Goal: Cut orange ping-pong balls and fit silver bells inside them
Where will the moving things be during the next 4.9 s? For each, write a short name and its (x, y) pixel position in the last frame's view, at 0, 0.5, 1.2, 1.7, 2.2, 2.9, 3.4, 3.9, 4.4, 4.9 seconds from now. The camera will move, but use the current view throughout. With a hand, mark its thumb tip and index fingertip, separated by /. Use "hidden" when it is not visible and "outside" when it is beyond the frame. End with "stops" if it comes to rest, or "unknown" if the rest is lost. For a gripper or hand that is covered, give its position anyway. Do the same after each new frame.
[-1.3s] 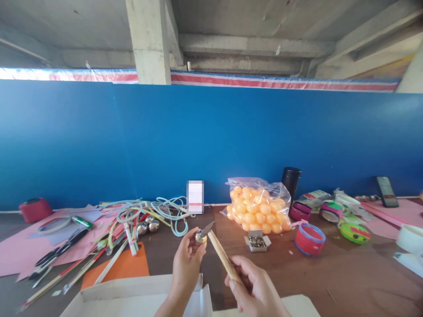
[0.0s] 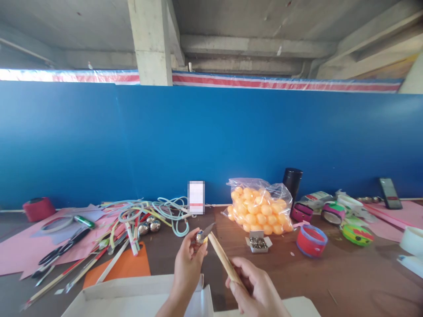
small hammer with wooden handle: (225, 261) (226, 258) (233, 255) (230, 262) (230, 271) (229, 275) (227, 278) (225, 278) (228, 285) (228, 285)
right hand: (231, 283)/(226, 270) (232, 280)/(227, 268) (235, 270)/(231, 259) (234, 276)/(229, 271) (235, 282)/(229, 282) (231, 279)/(225, 278) (232, 290)/(227, 285) (232, 286)/(228, 288) (253, 254)/(248, 252) (250, 261)/(247, 264)

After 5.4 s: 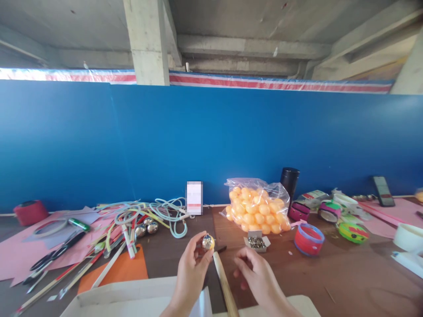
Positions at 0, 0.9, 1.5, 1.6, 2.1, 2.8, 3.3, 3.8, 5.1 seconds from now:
orange ping-pong ball studded with silver tacks: (208, 243) (216, 250) (220, 256) (220, 256) (222, 260) stops
left hand: (211, 249)/(205, 235) (217, 255)/(216, 240) (224, 265)/(220, 240) (225, 266)/(221, 242) (228, 270)/(225, 249) stops
right hand: (236, 257)/(237, 264) (231, 251)/(231, 263) (231, 255)/(229, 258) (230, 256)/(230, 260) (231, 257)/(231, 263) (232, 256)/(234, 263) (232, 259)/(234, 266) stops

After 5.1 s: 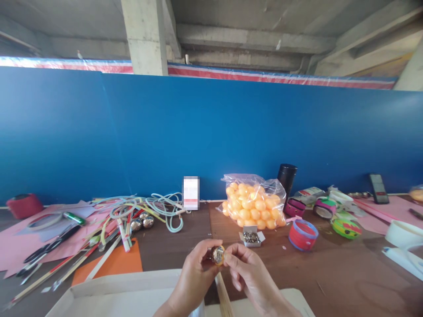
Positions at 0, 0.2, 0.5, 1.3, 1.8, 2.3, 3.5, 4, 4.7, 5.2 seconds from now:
orange ping-pong ball studded with silver tacks: (219, 255) (219, 255) (220, 256) (210, 244) (203, 239) (194, 235) stops
small hammer with wooden handle: (220, 283) (220, 283) (220, 283) (219, 277) (223, 271) (223, 251) (220, 254) stops
left hand: (223, 263)/(221, 245) (221, 262)/(221, 245) (221, 263)/(222, 247) (214, 252)/(211, 235) (204, 245)/(201, 231) (198, 240)/(193, 228) stops
right hand: (227, 252)/(229, 262) (226, 252)/(230, 261) (226, 253)/(230, 262) (222, 290)/(225, 280) (228, 281)/(223, 282) (224, 264)/(221, 252) (222, 267)/(217, 251) (224, 268)/(218, 251) (221, 270)/(216, 256) (222, 268)/(217, 254)

